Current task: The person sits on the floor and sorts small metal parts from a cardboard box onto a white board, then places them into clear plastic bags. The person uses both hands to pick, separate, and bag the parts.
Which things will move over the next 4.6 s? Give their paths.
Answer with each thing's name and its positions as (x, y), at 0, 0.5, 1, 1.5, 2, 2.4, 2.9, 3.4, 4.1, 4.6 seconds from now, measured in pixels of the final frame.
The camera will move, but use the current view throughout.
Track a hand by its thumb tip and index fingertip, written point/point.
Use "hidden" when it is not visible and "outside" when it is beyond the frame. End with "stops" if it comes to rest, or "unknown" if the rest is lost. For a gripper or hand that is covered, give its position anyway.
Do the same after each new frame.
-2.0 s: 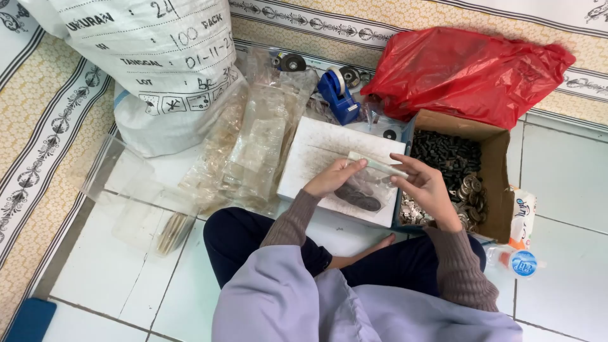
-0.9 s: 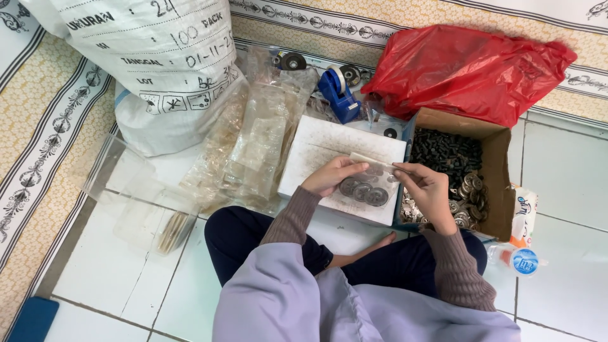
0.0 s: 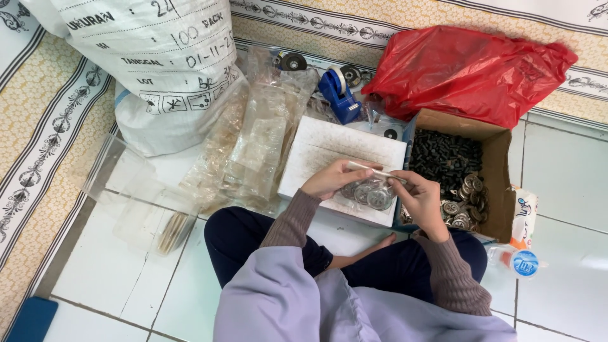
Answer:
clear plastic bag of round metal parts: (371, 188) (375, 188) (374, 187) (378, 188) (375, 188) (372, 190) (362, 183) (335, 168) (331, 181) (313, 160)
left hand: (373, 175)/(381, 166) (376, 173)/(383, 166) (375, 177)/(380, 170) (371, 172)/(362, 183) (369, 172)/(376, 168) (371, 174)/(379, 167) (363, 176)/(364, 169) (329, 155)/(328, 152) (327, 170)/(331, 167) (302, 149)/(311, 146)
right hand: (392, 179)/(388, 173) (410, 173)/(396, 157) (399, 173)/(385, 176) (409, 172)/(395, 179) (397, 176)/(395, 169) (387, 182)/(383, 172) (373, 175)/(370, 168) (364, 114)/(364, 112) (352, 103)/(355, 104) (348, 95)/(351, 92)

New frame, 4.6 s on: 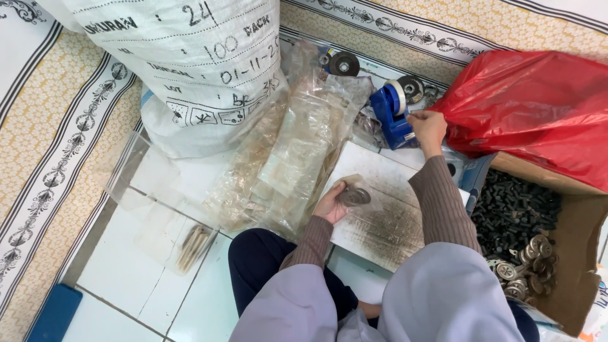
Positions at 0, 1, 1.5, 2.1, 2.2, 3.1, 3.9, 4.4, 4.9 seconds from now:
clear plastic bag of round metal parts: (354, 196) (359, 196) (358, 196) (359, 194) (360, 194) (360, 194) (362, 193) (375, 212) (388, 254)
piece of clear tape: hidden hidden hidden hidden hidden (414, 145) (429, 140) (397, 224) (397, 252)
left hand: (344, 181)/(355, 178) (348, 182)/(355, 180) (350, 181)/(355, 181) (350, 181)/(355, 180) (350, 182)/(355, 180) (351, 180)/(356, 179) (354, 180)/(361, 179) (371, 196)/(372, 195) (386, 241)/(378, 254)
right hand: (407, 118)/(411, 116) (420, 125)/(432, 124) (417, 134)/(425, 135) (412, 143)/(418, 141) (409, 148)/(414, 142) (407, 152)/(413, 149) (429, 151)/(432, 147) (402, 227)/(400, 224) (399, 258)/(397, 253)

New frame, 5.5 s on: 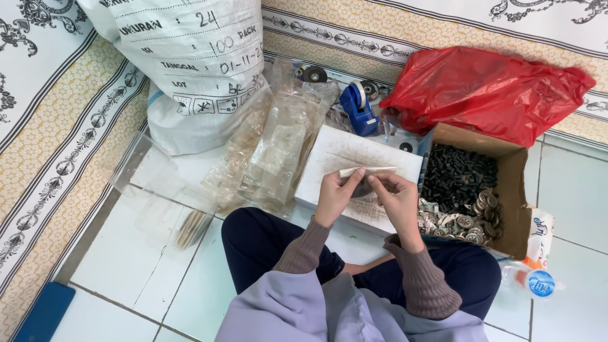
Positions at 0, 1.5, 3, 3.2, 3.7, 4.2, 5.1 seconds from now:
clear plastic bag of round metal parts: (365, 182) (370, 179) (374, 199) (375, 199) (368, 195) (369, 195) (258, 218)
left hand: (370, 165)/(367, 187) (370, 176)/(375, 175) (375, 186)/(373, 192) (377, 190)/(376, 189) (371, 193)/(370, 190) (378, 198)/(375, 195) (262, 216)/(264, 209)
right hand: (370, 178)/(369, 176) (370, 177)/(383, 177) (397, 187)/(391, 171) (381, 193)/(377, 190) (379, 189)/(377, 185) (382, 188)/(381, 187) (280, 208)/(275, 199)

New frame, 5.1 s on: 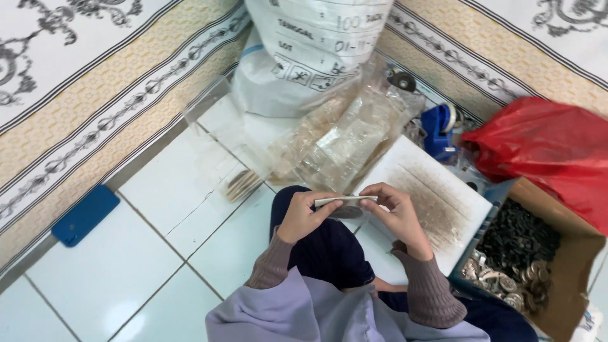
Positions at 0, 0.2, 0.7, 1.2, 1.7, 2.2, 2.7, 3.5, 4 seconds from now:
clear plastic bag of round metal parts: (346, 205) (303, 197) (238, 172) (242, 180) (243, 179) (246, 181) (241, 179) stops
left hand: (341, 203)/(345, 197) (290, 197)/(294, 191) (220, 180)/(219, 176) (231, 190)/(229, 189) (234, 189)/(232, 189) (239, 193)/(234, 189) (239, 188)/(230, 182) (286, 166)/(273, 153) (423, 195)/(412, 172)
right hand: (360, 202)/(358, 191) (315, 190)/(311, 184) (244, 163)/(241, 159) (249, 175)/(247, 174) (251, 176)/(250, 168) (254, 173)/(251, 170) (244, 179)/(246, 169) (289, 162)/(290, 150) (431, 198)/(437, 186)

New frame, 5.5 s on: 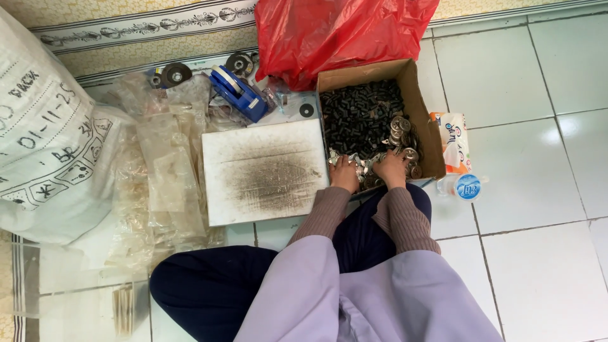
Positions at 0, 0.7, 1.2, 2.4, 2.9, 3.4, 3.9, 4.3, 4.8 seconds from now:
small flat silver metal parts: hidden hidden hidden (356, 152) (356, 152) (355, 153) (357, 151) (350, 161) (309, 172)
left hand: (355, 176)/(353, 164) (345, 172)/(347, 161) (346, 174)/(347, 162) (351, 154)/(351, 148) (348, 156)/(350, 147) (348, 157)/(349, 148) (353, 151)/(355, 148) (346, 167)/(347, 158) (304, 178)/(302, 174)
right hand: (373, 164)/(390, 152) (356, 176)/(351, 159) (358, 172)/(354, 163) (359, 150)/(358, 150) (362, 151)/(361, 146) (359, 153)/(359, 150) (358, 152)/(360, 149) (350, 160)/(347, 162) (308, 173)/(306, 172)

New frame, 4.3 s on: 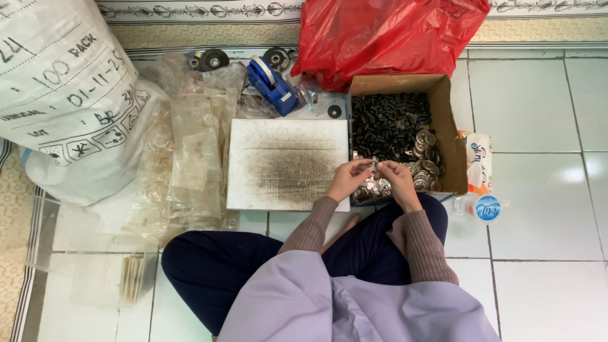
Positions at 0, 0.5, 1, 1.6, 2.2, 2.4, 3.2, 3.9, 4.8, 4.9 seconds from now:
small flat silver metal parts: (374, 165) (333, 171) (329, 173) (304, 175) stops
left hand: (372, 170)/(373, 162) (329, 174)/(327, 170) (302, 178)/(303, 175) (303, 187)/(300, 181) (337, 168)/(336, 158) (378, 166)/(382, 152) (369, 172)/(370, 169) (374, 155)/(375, 158) (380, 162)/(378, 159) (379, 161)/(376, 160)
right hand: (376, 163)/(373, 166) (335, 169)/(332, 168) (326, 176)/(327, 174) (306, 180)/(305, 177) (359, 155)/(359, 149) (379, 165)/(380, 155) (377, 176)/(376, 170) (382, 158)/(382, 153) stops

